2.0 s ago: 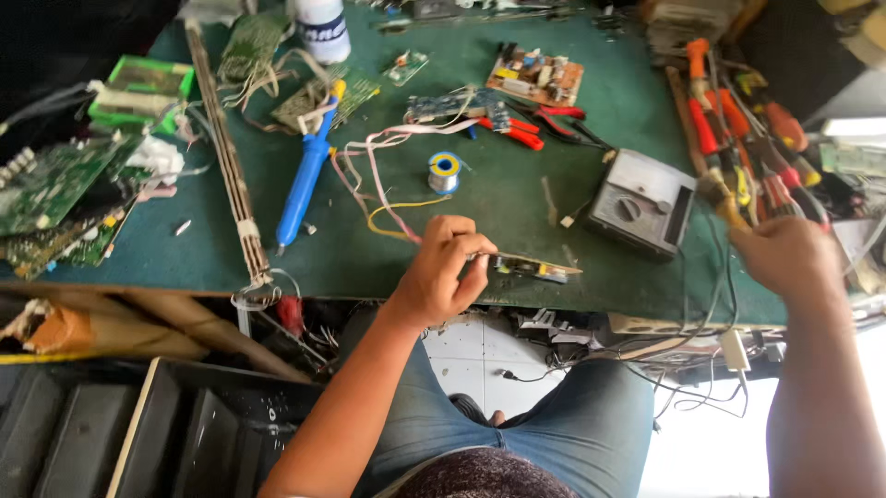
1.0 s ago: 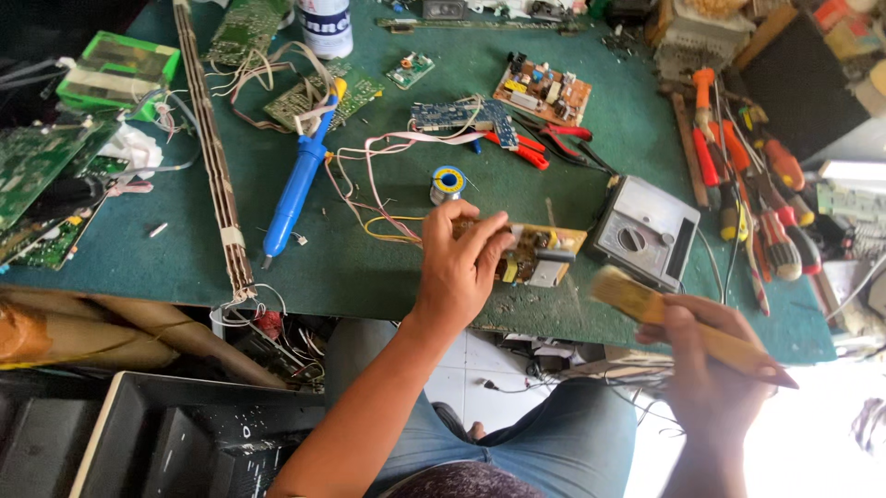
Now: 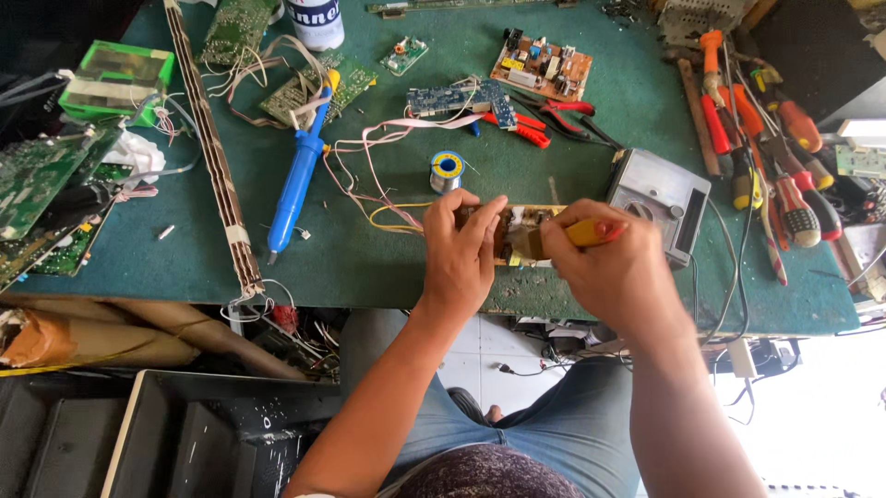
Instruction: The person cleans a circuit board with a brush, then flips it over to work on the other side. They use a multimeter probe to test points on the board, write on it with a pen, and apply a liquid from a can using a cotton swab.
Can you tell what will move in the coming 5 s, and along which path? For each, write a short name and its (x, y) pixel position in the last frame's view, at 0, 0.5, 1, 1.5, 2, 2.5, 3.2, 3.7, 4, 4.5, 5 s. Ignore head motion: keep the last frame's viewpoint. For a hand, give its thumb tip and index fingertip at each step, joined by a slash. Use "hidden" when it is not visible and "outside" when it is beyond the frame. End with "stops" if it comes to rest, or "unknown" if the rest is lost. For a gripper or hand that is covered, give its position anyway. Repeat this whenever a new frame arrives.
brown and green circuit board with wires: (521, 232) (523, 240) (529, 232) (523, 240) (527, 229) (518, 239) (525, 239) (531, 248) (528, 246) (519, 233) (508, 232)
yellow-handled paintbrush: (568, 237) (580, 229) (575, 251) (584, 239) (546, 257) (537, 285) (551, 295) (581, 273) (573, 242) (571, 179) (561, 225)
left hand: (490, 221)/(505, 200) (491, 224)/(508, 204) (489, 223)/(504, 204) (485, 224)/(502, 203) (467, 226)/(491, 198) (467, 221)/(486, 199) (481, 222)/(489, 203) (498, 236)/(497, 222) (520, 252)/(499, 219) (520, 243)/(490, 199) (522, 243)/(485, 192)
right hand: (549, 225)/(557, 236) (564, 211)/(562, 216) (546, 236)/(553, 237) (563, 223)/(570, 224) (531, 238)/(539, 243) (508, 269)/(518, 273) (523, 281)/(528, 285) (554, 278)/(557, 266) (563, 263)/(561, 246) (549, 189)/(559, 183) (535, 198)/(554, 207)

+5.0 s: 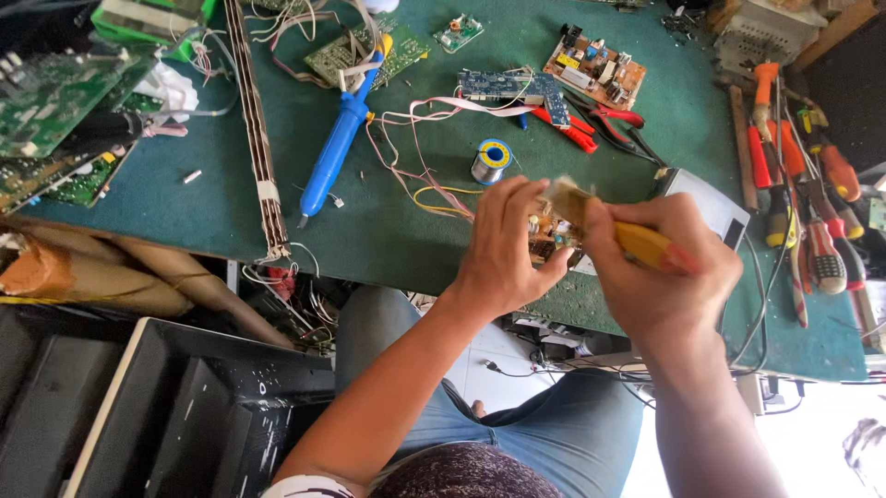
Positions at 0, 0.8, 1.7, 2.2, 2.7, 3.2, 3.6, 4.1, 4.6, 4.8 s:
brown and green circuit board with wires: (556, 232) (567, 237) (601, 249) (597, 243) (587, 237) (589, 238) (587, 239) (583, 238) (589, 247) (582, 243)
yellow-handled paintbrush: (623, 234) (645, 262) (719, 299) (718, 325) (627, 276) (602, 287) (593, 301) (696, 290) (667, 268) (711, 219)
left hand: (567, 246)/(542, 188) (559, 248)/(543, 188) (581, 243)/(567, 226) (553, 229)/(565, 204) (535, 229)/(562, 202) (533, 228)/(558, 197) (546, 225)/(578, 201) (553, 229)/(584, 215) (572, 244)/(570, 208) (569, 240)/(569, 203)
right hand: (600, 202)/(620, 215) (628, 231)/(650, 250) (734, 301)/(736, 303) (712, 323)/(730, 328) (611, 258)/(628, 256) (591, 278)/(601, 280) (571, 294)/(584, 294) (682, 277)/(699, 285) (650, 259)/(668, 264) (681, 223)/(704, 231)

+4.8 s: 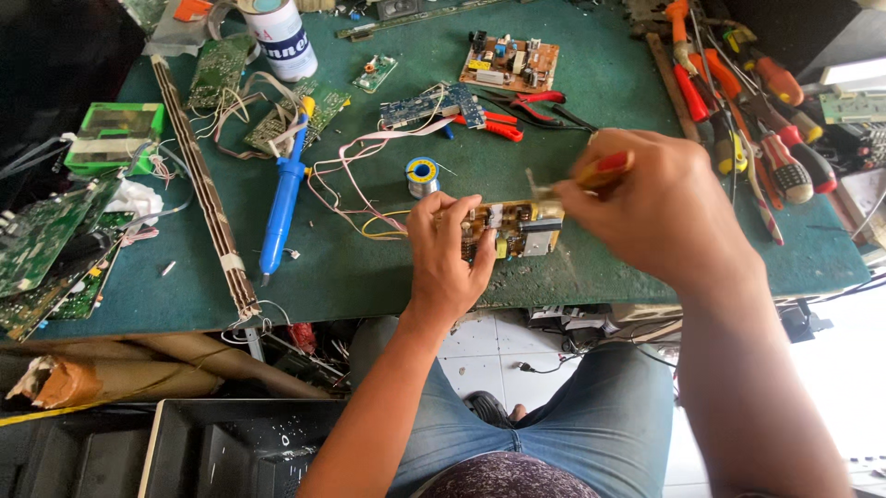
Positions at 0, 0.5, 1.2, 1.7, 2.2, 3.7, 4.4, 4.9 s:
brown and green circuit board with wires: (501, 231) (498, 227) (497, 221) (501, 219) (502, 221) (502, 220) (499, 217) (503, 212)
yellow-handled paintbrush: (588, 177) (565, 187) (591, 195) (570, 239) (553, 257) (525, 256) (567, 263) (616, 225)
left hand: (491, 232)/(476, 199) (489, 234)/(474, 195) (472, 235)/(467, 186) (470, 234)/(469, 187) (471, 231)/(470, 188) (490, 245)/(469, 198) (481, 242)/(471, 187) (480, 242)/(471, 188)
right hand: (566, 189)/(586, 190) (558, 201)/(561, 194) (587, 190)/(584, 194) (553, 228)/(555, 232) (538, 249)/(541, 255) (516, 266)/(510, 250) (540, 254)/(548, 255) (614, 231)/(601, 225)

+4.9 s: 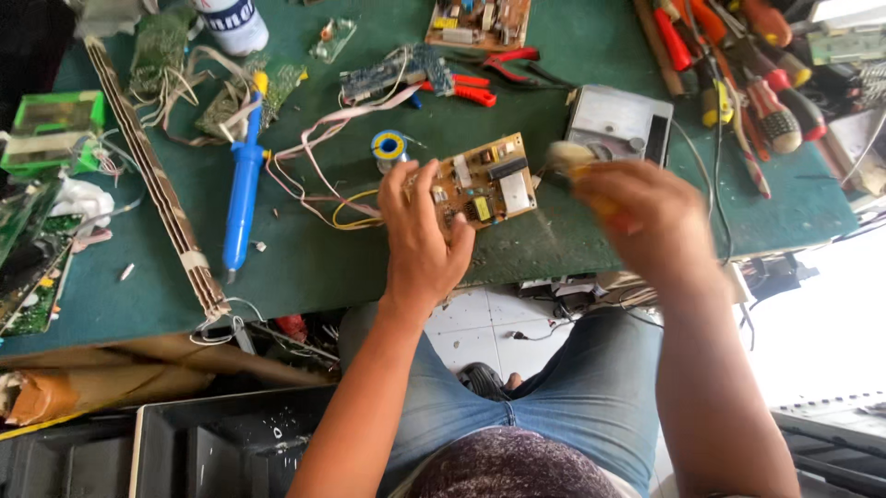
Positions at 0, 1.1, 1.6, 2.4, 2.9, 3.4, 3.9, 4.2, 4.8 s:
yellow-handled paintbrush: (592, 191) (552, 205) (572, 237) (543, 233) (520, 252) (529, 219) (509, 222) (509, 207) (515, 230)
left hand: (452, 219)/(437, 162) (466, 233)/(457, 164) (470, 232)/(451, 168) (468, 236)/(451, 173) (463, 236)/(454, 167) (461, 238)/(454, 165) (462, 240)/(459, 170) (451, 229)/(447, 168) (422, 211)/(431, 168)
right hand: (591, 198)/(577, 192) (531, 200)/(533, 195) (560, 248)/(552, 237) (532, 239)/(528, 238) (513, 261)/(501, 257) (508, 217)/(516, 215) (492, 225)/(498, 220) (481, 201)/(491, 197) (492, 225)/(498, 225)

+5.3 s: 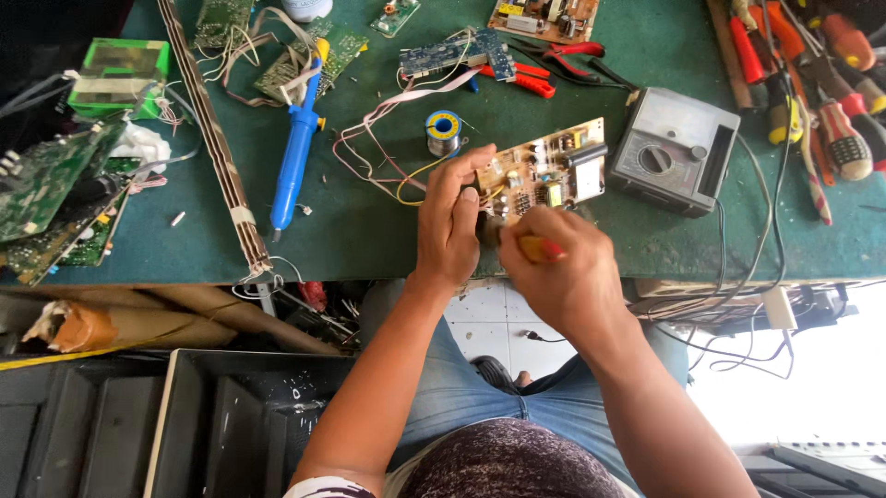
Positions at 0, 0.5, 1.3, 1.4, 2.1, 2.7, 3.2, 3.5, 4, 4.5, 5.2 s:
brown and green circuit board with wires: (537, 174) (537, 169) (552, 171) (547, 172) (541, 172) (547, 173) (549, 173) (549, 170) (543, 175) (531, 196) (544, 181)
yellow-handled paintbrush: (526, 243) (556, 241) (568, 216) (563, 211) (560, 232) (588, 226) (567, 266) (607, 250) (791, 198) (787, 215) (782, 235)
left hand: (469, 187)/(488, 152) (472, 190)/(489, 156) (479, 194)/(498, 163) (474, 190)/(494, 160) (474, 193)/(495, 166) (473, 190)/(497, 161) (480, 190)/(497, 163) (490, 190)/(497, 155) (530, 222)/(522, 165) (536, 212)/(536, 187) (526, 221)/(528, 185)
right hand: (508, 236)/(518, 233) (528, 227)/(538, 226) (542, 199)/(552, 198) (536, 196)/(543, 195) (538, 218)/(546, 218) (565, 208)/(570, 214) (538, 257)/(552, 257) (583, 233)/(594, 237) (790, 186)/(799, 201) (759, 277)/(764, 268) (759, 201)/(747, 211)

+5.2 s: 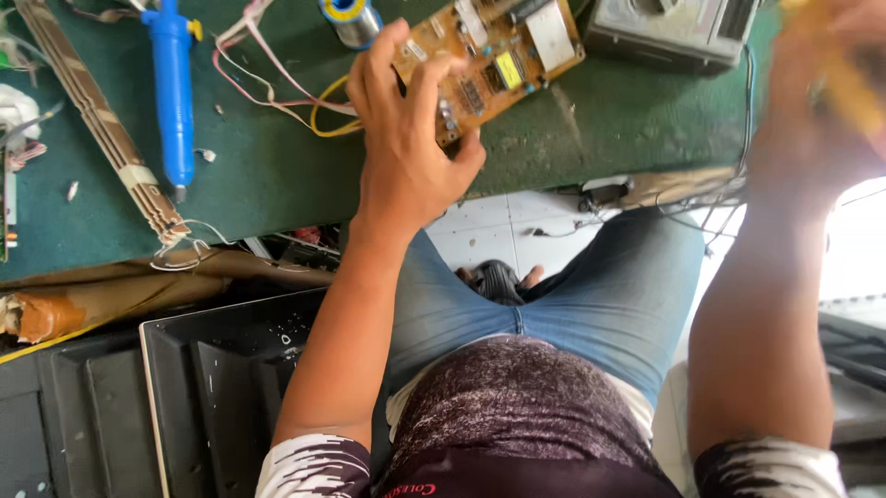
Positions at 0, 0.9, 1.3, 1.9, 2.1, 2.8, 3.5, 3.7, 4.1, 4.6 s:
brown and green circuit board with wires: (485, 58) (480, 42) (483, 36) (483, 38) (482, 39) (490, 42) (501, 52) (495, 125) (491, 141) (488, 140)
yellow-handled paintbrush: (838, 76) (474, 225) (610, 135) (572, 104) (595, 71) (601, 53) outside outside (794, 8) (794, 8)
left hand: (472, 121)/(460, 69) (393, 84)/(419, 48) (412, 77)/(428, 70) (414, 83)/(433, 82) (415, 85)/(435, 82) (418, 86)/(433, 90) (417, 98)/(425, 118) (410, 162)/(424, 170) (451, 215)/(431, 158) (443, 197)/(431, 92)
right hand: (809, 27)/(789, 47) (463, 216)/(458, 197) (576, 128)/(592, 134) (540, 111)/(539, 98) (548, 96)/(549, 101) (549, 56)/(560, 50) (778, 42)/(799, 3) (777, 64)/(791, 33) (851, 108)/(829, 89) (614, 273)/(614, 265)

